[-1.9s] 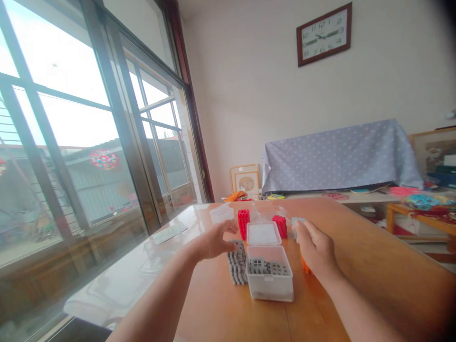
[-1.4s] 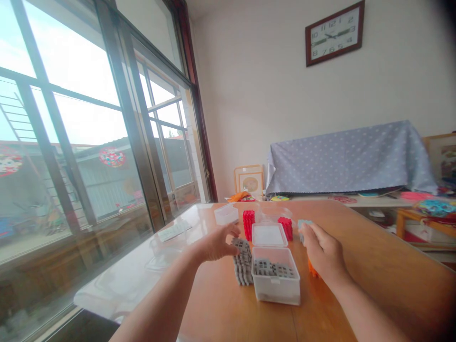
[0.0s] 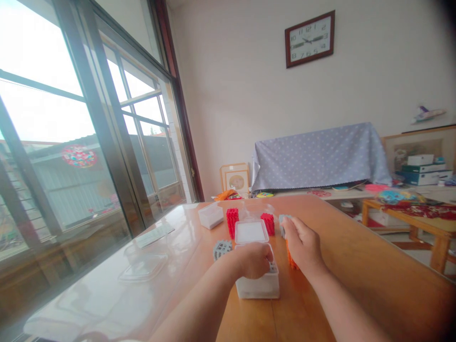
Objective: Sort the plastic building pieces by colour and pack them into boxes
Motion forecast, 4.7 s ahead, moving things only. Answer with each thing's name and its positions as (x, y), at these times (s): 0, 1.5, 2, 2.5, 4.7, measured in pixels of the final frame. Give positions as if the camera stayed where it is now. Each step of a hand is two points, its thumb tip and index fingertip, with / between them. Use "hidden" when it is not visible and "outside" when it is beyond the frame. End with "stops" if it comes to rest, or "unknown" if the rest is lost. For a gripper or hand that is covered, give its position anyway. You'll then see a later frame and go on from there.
grey building piece: (223, 247) (223, 247) (224, 250) (245, 244) hidden
left hand: (268, 272)/(272, 272) (225, 245)/(232, 234) (219, 259)/(225, 240) (244, 254)/(245, 241) (238, 254)/(240, 238)

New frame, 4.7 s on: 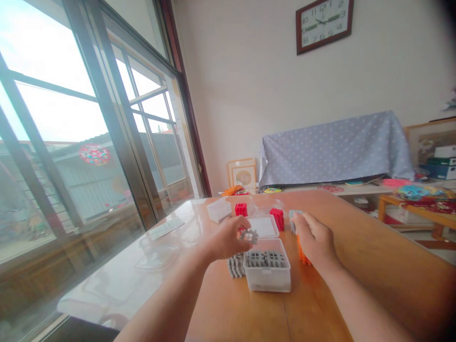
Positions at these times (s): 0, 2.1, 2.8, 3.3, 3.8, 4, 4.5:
grey building piece: hidden (245, 241) (261, 253) (262, 258) hidden hidden hidden
grey building piece: hidden hidden hidden hidden (235, 248) (235, 247) (257, 242)
left hand: (248, 247)/(249, 232) (247, 252)/(247, 236) (259, 255)/(264, 252) (261, 261)/(264, 265) (233, 249)/(238, 235) (233, 258)/(237, 238) (259, 253)/(258, 237)

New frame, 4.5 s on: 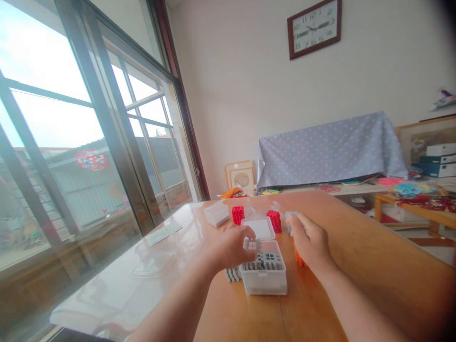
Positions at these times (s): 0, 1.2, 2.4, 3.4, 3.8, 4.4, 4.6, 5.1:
grey building piece: hidden (232, 251) (253, 256) hidden hidden hidden hidden hidden
grey building piece: hidden hidden hidden (233, 254) (232, 252) (265, 256) (264, 258) hidden
left hand: (254, 256)/(254, 240) (230, 251)/(236, 237) (255, 264)/(257, 247) (229, 255)/(233, 239) (226, 260)/(231, 244) (269, 259)/(269, 248) (264, 259)/(272, 259) (231, 247)/(239, 238)

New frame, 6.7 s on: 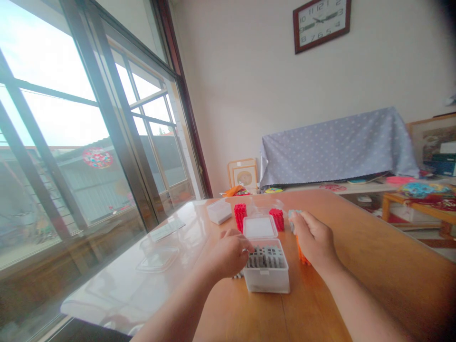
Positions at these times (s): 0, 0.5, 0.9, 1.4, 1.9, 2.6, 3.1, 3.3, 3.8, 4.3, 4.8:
grey building piece: hidden (235, 254) (236, 239) (264, 249) hidden hidden hidden hidden hidden hidden hidden
grey building piece: hidden hidden hidden hidden hidden (234, 256) (234, 256) (234, 256) (233, 257) (234, 257) (251, 241)
left hand: (245, 254)/(254, 256) (229, 264)/(235, 244) (237, 248)/(238, 237) (271, 251)/(272, 246) (247, 241)/(255, 235) (222, 278)/(226, 273) (222, 282)/(227, 278) (223, 283)/(227, 279) stops
right hand: (295, 217)/(298, 231) (295, 217)/(299, 232) (295, 216)/(294, 228) (296, 216)/(298, 231) (296, 216)/(294, 227) (281, 225)/(282, 230) (246, 240)/(248, 235) (232, 262)/(234, 249) (236, 270)/(240, 260) (236, 266)/(239, 259) (250, 254)/(245, 240)

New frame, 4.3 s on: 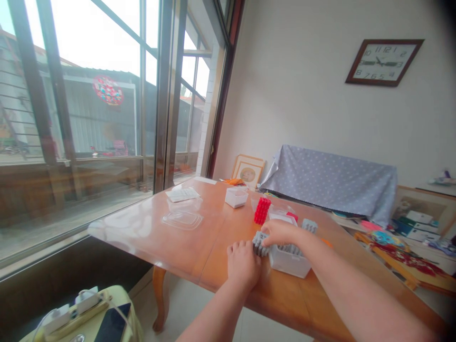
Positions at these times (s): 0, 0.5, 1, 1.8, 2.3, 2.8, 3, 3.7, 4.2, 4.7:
clear plastic box with hinged lid: (289, 257) (289, 257) (289, 257) (289, 257) (289, 257) (289, 257) (289, 257) (289, 257) (289, 252) (287, 266)
stack of grey building pieces: (260, 247) (260, 247) (260, 247) (260, 247) (260, 247) (262, 242) (262, 243) (254, 256) (256, 260) (259, 263)
grey building piece: (261, 237) (280, 230) (285, 240) hidden hidden hidden hidden hidden hidden hidden
grey building piece: hidden (262, 237) (262, 237) (262, 237) (262, 237) (263, 237) (262, 237) (253, 249) (255, 251) (257, 253)
left hand: (253, 255)/(253, 252) (254, 255)/(254, 254) (254, 254)/(253, 253) (252, 256)/(252, 246) (256, 256)/(251, 222) (258, 257)/(254, 223) (259, 257)/(255, 225) (247, 273)/(248, 236) (243, 255)/(241, 239) (252, 267)/(251, 256)
right hand: (267, 245)/(270, 241) (283, 240)/(277, 228) (290, 244)/(284, 239) (327, 249)/(319, 250) (323, 266)/(315, 265) (320, 264)/(312, 265) (320, 265)/(312, 265) (323, 264)/(318, 258) (303, 261)/(301, 267) (301, 279)/(301, 285)

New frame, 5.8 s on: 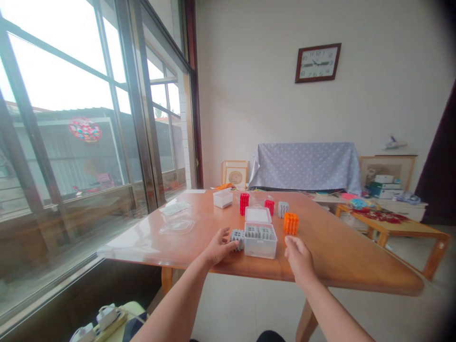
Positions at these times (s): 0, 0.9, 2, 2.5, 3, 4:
grey building piece: (237, 234) (237, 234) (234, 232) (235, 222) (244, 223) (256, 217)
grey building piece: hidden hidden (234, 236) (234, 225) (240, 225) (233, 228)
left hand: (238, 242)/(231, 229) (240, 243)/(235, 231) (237, 238)/(232, 231) (237, 230)/(231, 219) (243, 229)/(242, 218) (231, 233)/(227, 224)
right hand: (288, 237)/(285, 241) (281, 240)/(279, 247) (281, 230)/(279, 235) (252, 211)/(249, 213) (245, 220)/(244, 220) (259, 218)/(260, 218)

